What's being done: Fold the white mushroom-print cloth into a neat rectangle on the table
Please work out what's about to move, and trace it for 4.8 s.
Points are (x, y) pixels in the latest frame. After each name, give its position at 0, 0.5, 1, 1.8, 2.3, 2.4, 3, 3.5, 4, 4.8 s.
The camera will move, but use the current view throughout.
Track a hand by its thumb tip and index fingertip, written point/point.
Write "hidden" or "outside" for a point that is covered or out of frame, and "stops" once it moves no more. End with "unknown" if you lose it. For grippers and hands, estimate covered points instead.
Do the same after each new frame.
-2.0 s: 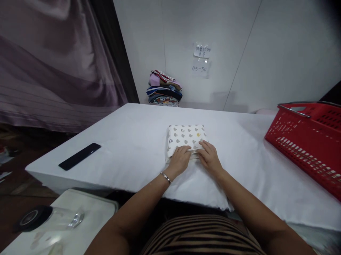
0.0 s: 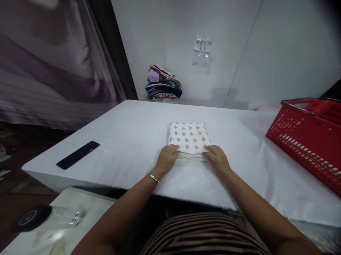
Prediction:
left hand: (176, 153)/(179, 155) (176, 153)/(179, 153) (184, 153)/(186, 156) (184, 154)/(185, 156) (185, 154)/(185, 155) (185, 154)/(187, 154) (188, 154)/(191, 154) (184, 154)/(186, 155) (173, 155)/(177, 156) (187, 151)/(188, 144)
right hand: (207, 155)/(203, 155) (207, 153)/(203, 154) (208, 155)/(204, 155) (202, 155)/(198, 155) (200, 154)/(196, 155) (200, 155)/(196, 155) (201, 156)/(196, 157) (201, 156)/(194, 156) (204, 157)/(196, 155) (201, 159)/(194, 157)

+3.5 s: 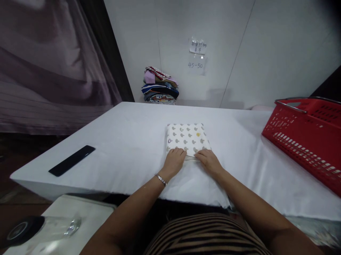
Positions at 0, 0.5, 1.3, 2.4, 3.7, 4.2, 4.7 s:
white mushroom-print cloth: (188, 140) (187, 141) (188, 141) (188, 142) (189, 142) (182, 141) (179, 138)
left hand: (183, 155)/(185, 156) (172, 157)/(176, 157) (186, 152)/(186, 146) (183, 135)/(180, 129) (174, 144)/(168, 141) (160, 138)/(156, 135) (162, 151)/(164, 152)
right hand: (200, 157)/(193, 157) (203, 158)/(195, 156) (201, 159)/(193, 158) (190, 137)/(192, 132) (202, 143)/(206, 135) (194, 152)/(196, 143) (177, 152)/(176, 153)

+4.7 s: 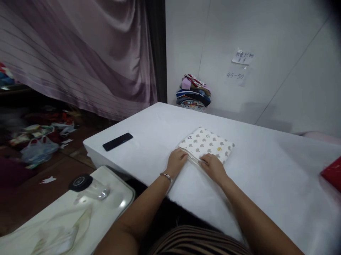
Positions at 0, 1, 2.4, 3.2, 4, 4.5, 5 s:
left hand: (186, 155)/(188, 157) (193, 157)/(192, 158) (191, 158)/(194, 159) (189, 156)/(192, 155) (180, 151)/(186, 149) (187, 160)/(195, 159) (197, 160)/(196, 160)
right hand: (201, 161)/(200, 161) (204, 158)/(201, 160) (198, 161)/(197, 163) (204, 165)/(194, 157) (202, 167)/(193, 161) (207, 172)/(196, 163) (226, 185)/(220, 177)

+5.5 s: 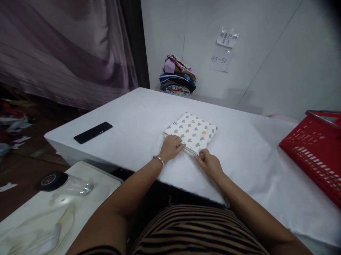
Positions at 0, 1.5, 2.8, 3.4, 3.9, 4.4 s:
white mushroom-print cloth: (191, 132) (191, 132) (189, 138) (185, 107) (182, 130) (183, 129)
left hand: (184, 145)/(183, 143) (180, 141)/(181, 144) (172, 131)/(170, 133) (168, 103)/(168, 96) (167, 142)/(174, 140) (172, 142)/(174, 138)
right hand: (197, 157)/(199, 154) (182, 152)/(183, 139) (189, 119)/(192, 114) (200, 94)/(198, 84) (206, 142)/(202, 136) (203, 143)/(202, 136)

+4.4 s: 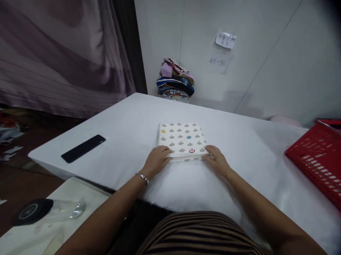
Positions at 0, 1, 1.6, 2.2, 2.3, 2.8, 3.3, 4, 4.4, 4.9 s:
left hand: (171, 157)/(173, 152) (170, 160)/(174, 154) (158, 159)/(158, 157) (161, 153)/(160, 155) (160, 147)/(159, 149) (163, 139)/(162, 141) (163, 131)/(163, 133) (170, 126)/(165, 121) (172, 132)/(167, 126) (174, 145)/(172, 137)
right hand: (205, 156)/(204, 148) (209, 154)/(206, 145) (204, 157)/(200, 146) (175, 159)/(170, 156) (175, 159)/(169, 157) (180, 139)/(179, 134) unknown

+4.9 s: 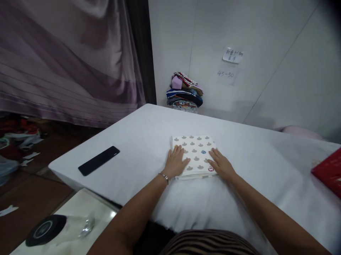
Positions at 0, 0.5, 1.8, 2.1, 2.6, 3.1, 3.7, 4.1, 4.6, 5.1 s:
white mushroom-print cloth: (194, 155) (197, 155) (216, 164) (217, 164) (217, 163) (217, 163) (216, 162) (216, 163) (218, 162) (219, 162)
left hand: (189, 160)/(185, 150) (184, 178)/(186, 169) (195, 175)/(198, 170) (212, 180)/(215, 177) (211, 179)/(215, 179) (211, 181)/(214, 179) (213, 186)/(216, 180) (220, 191)/(222, 183) (218, 182)/(217, 182) (219, 183)/(219, 183)
right hand: (210, 161)/(209, 153) (221, 175)/(215, 165) (242, 175)/(238, 172) (234, 190)/(231, 185) (230, 193)/(224, 191) (229, 195)/(222, 188) (227, 197)/(221, 187) (229, 195)/(222, 188) (236, 190)/(235, 191) (231, 192)/(230, 194)

